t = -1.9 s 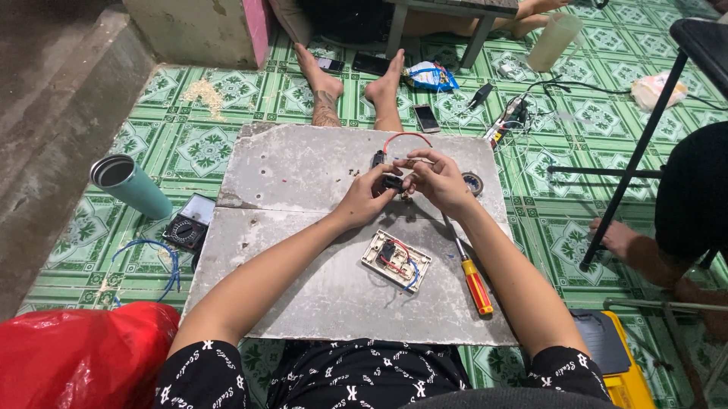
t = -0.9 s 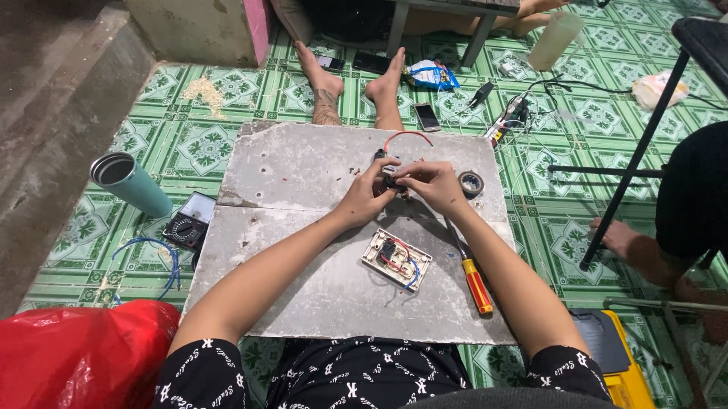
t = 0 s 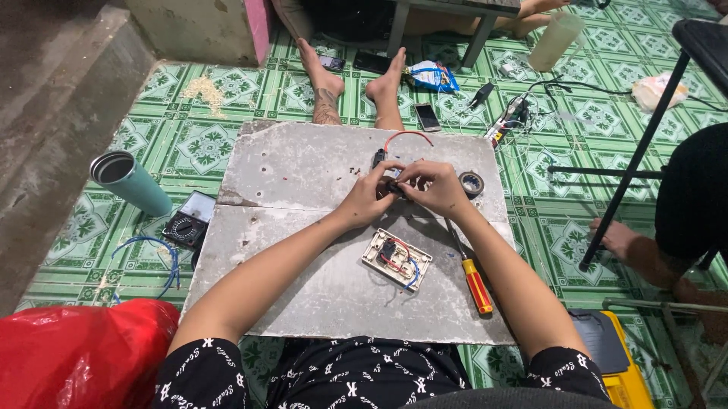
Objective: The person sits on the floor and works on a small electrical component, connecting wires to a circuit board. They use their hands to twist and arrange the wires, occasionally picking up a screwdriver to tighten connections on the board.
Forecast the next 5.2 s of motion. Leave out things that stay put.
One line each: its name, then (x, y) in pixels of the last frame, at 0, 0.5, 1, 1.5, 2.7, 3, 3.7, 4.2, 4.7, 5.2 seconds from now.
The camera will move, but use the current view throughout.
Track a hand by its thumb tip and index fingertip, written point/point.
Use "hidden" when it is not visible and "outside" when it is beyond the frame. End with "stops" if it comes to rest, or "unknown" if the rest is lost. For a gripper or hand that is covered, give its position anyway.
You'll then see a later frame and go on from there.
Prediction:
white switch plate with red and blue wires: (397, 259) (397, 259) (397, 259) (397, 259) (405, 253) (405, 238) (406, 253) stops
small black switch module: (394, 185) (392, 186) (394, 183) (396, 175) (425, 148) (417, 152) (408, 167) (402, 187) (396, 208) (398, 209)
left hand: (397, 194)/(405, 166) (397, 194)/(404, 167) (398, 192)/(405, 165) (397, 185)/(397, 158) (391, 276)/(415, 230) (390, 258)/(408, 214) (398, 267)/(418, 228) (404, 245)/(401, 245) (403, 246)/(401, 249) (402, 238)/(403, 243)
right hand: (401, 184)/(399, 181) (399, 186)/(397, 184) (399, 183)/(395, 175) (397, 186)/(396, 167) (428, 157)/(427, 134) (427, 158)/(421, 138) (412, 173)/(404, 157) (408, 190)/(399, 182) (402, 206)/(390, 198) (402, 209)/(390, 202)

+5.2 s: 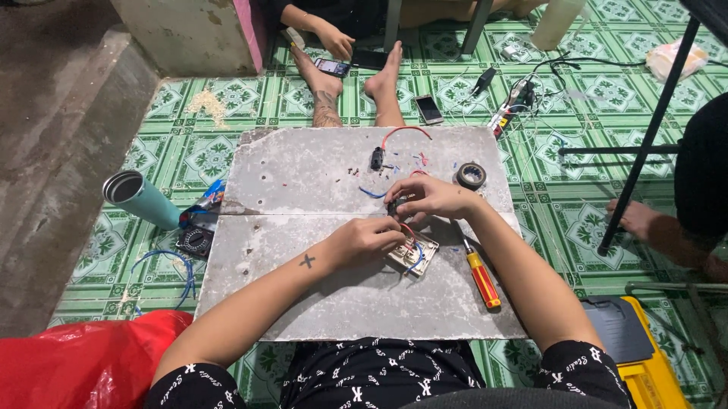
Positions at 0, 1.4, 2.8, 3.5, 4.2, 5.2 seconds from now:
white switch plate with red and blue wires: (408, 249) (408, 245) (400, 225) (396, 220) (394, 219) (389, 213)
left hand: (400, 236)/(402, 241) (395, 226)/(409, 218) (393, 230)/(378, 213) (389, 216)/(376, 203) (389, 216)/(381, 206) (389, 212)/(384, 197)
right hand: (400, 207)/(388, 201) (399, 202)/(388, 193) (409, 224)/(392, 193) (405, 219)/(388, 188) (401, 226)/(388, 200) (398, 219)/(386, 202)

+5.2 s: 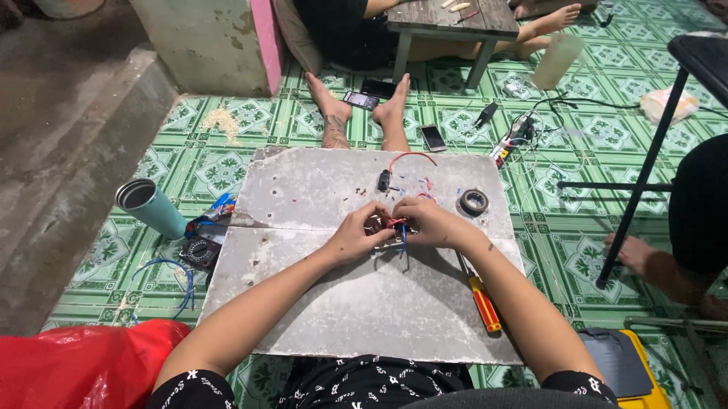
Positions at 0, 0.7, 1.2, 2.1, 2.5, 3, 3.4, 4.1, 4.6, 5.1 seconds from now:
small black switch module: hidden hidden hidden hidden hidden hidden hidden (394, 202) (387, 215) (387, 216)
left hand: (396, 232)/(391, 217) (395, 232)/(392, 216) (393, 230)/(392, 214) (393, 230)/(393, 215) (392, 233)/(392, 215) (394, 233)/(396, 221) (391, 231)/(396, 223) (393, 223)/(392, 195) (391, 222)/(391, 207) (393, 224)/(392, 208)
right hand: (403, 240)/(392, 223) (399, 236)/(390, 222) (400, 234)/(392, 221) (399, 234)/(393, 219) (397, 236)/(395, 219) (405, 234)/(399, 223) (412, 217)/(404, 204) (390, 213)/(393, 186) (420, 194)/(412, 191) (407, 226)/(401, 221)

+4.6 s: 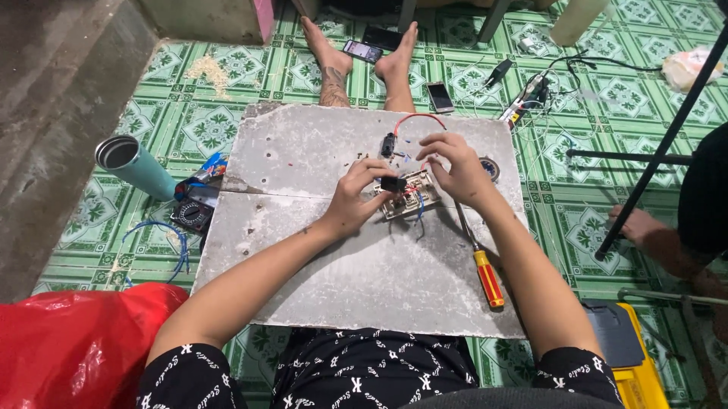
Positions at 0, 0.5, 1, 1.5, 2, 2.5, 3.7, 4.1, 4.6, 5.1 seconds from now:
left hand: (397, 191)/(397, 175) (398, 194)/(398, 177) (399, 194)/(398, 177) (399, 194)/(395, 176) (402, 196)/(399, 177) (401, 198)/(399, 178) (396, 193)/(390, 181) (394, 187)/(383, 179) (394, 187)/(384, 179) (397, 192)/(389, 178)
right hand: (428, 161)/(419, 158) (412, 195)/(406, 189) (422, 165)/(419, 152) (417, 171)/(417, 159) (415, 167)/(416, 169) (417, 164)/(413, 162) (400, 186)/(399, 183) (407, 180)/(395, 175) (408, 190)/(401, 176) (421, 165)/(413, 156)

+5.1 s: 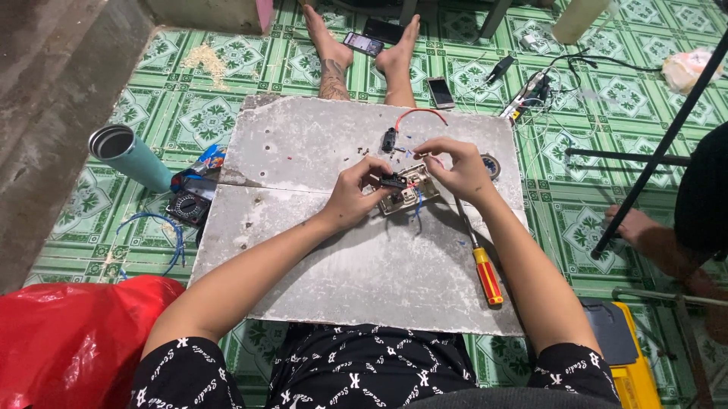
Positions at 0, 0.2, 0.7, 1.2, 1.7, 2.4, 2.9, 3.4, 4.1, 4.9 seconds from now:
left hand: (398, 187)/(390, 172) (398, 189)/(390, 170) (401, 195)/(389, 174) (401, 192)/(390, 174) (399, 196)/(392, 175) (401, 199)/(399, 184) (397, 189)/(393, 177) (397, 190)/(391, 181) (400, 196)/(401, 186) (400, 194)/(395, 187)
right hand: (422, 160)/(414, 151) (417, 162)/(416, 137) (414, 163)/(409, 156) (404, 176)/(401, 166) (394, 185)/(395, 180) (399, 190)/(396, 184) (396, 191)/(394, 174) (396, 193)/(396, 177) (394, 188)/(395, 183) (396, 185)/(395, 178)

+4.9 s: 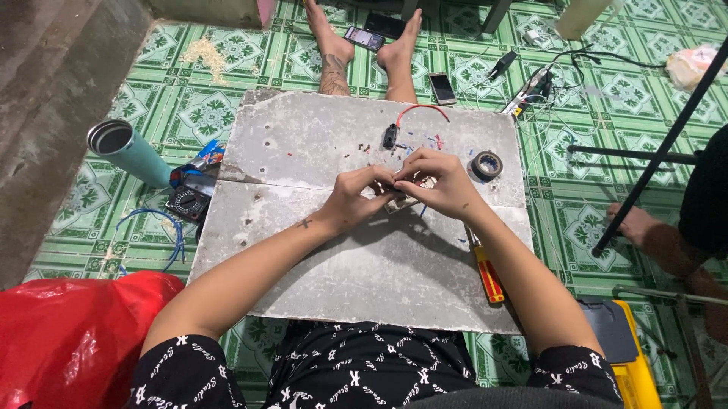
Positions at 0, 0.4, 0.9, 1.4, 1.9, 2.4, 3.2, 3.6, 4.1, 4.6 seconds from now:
white switch plate with red and blue wires: (408, 192) (408, 192) (408, 192) (406, 189) (405, 182) (398, 166) (397, 173) (402, 178) stops
small black switch module: (392, 185) (396, 183) (392, 182) (413, 157) (434, 145) (430, 147) (416, 150) (415, 151) (415, 152) (407, 166)
left hand: (401, 191)/(396, 184) (394, 189)/(390, 175) (398, 186)/(383, 162) (411, 216)/(400, 151) (397, 206)/(397, 167) (393, 192)/(383, 148) (394, 191)/(376, 149) (396, 196)/(380, 155) stops
right hand: (397, 182)/(396, 175) (411, 169)/(400, 158) (403, 195)/(398, 176) (417, 172)/(424, 156) (428, 156)/(434, 141) (422, 165)/(433, 135) (411, 171)/(421, 141) (412, 170)/(422, 140) (413, 168)/(423, 142) (406, 189)/(409, 157)

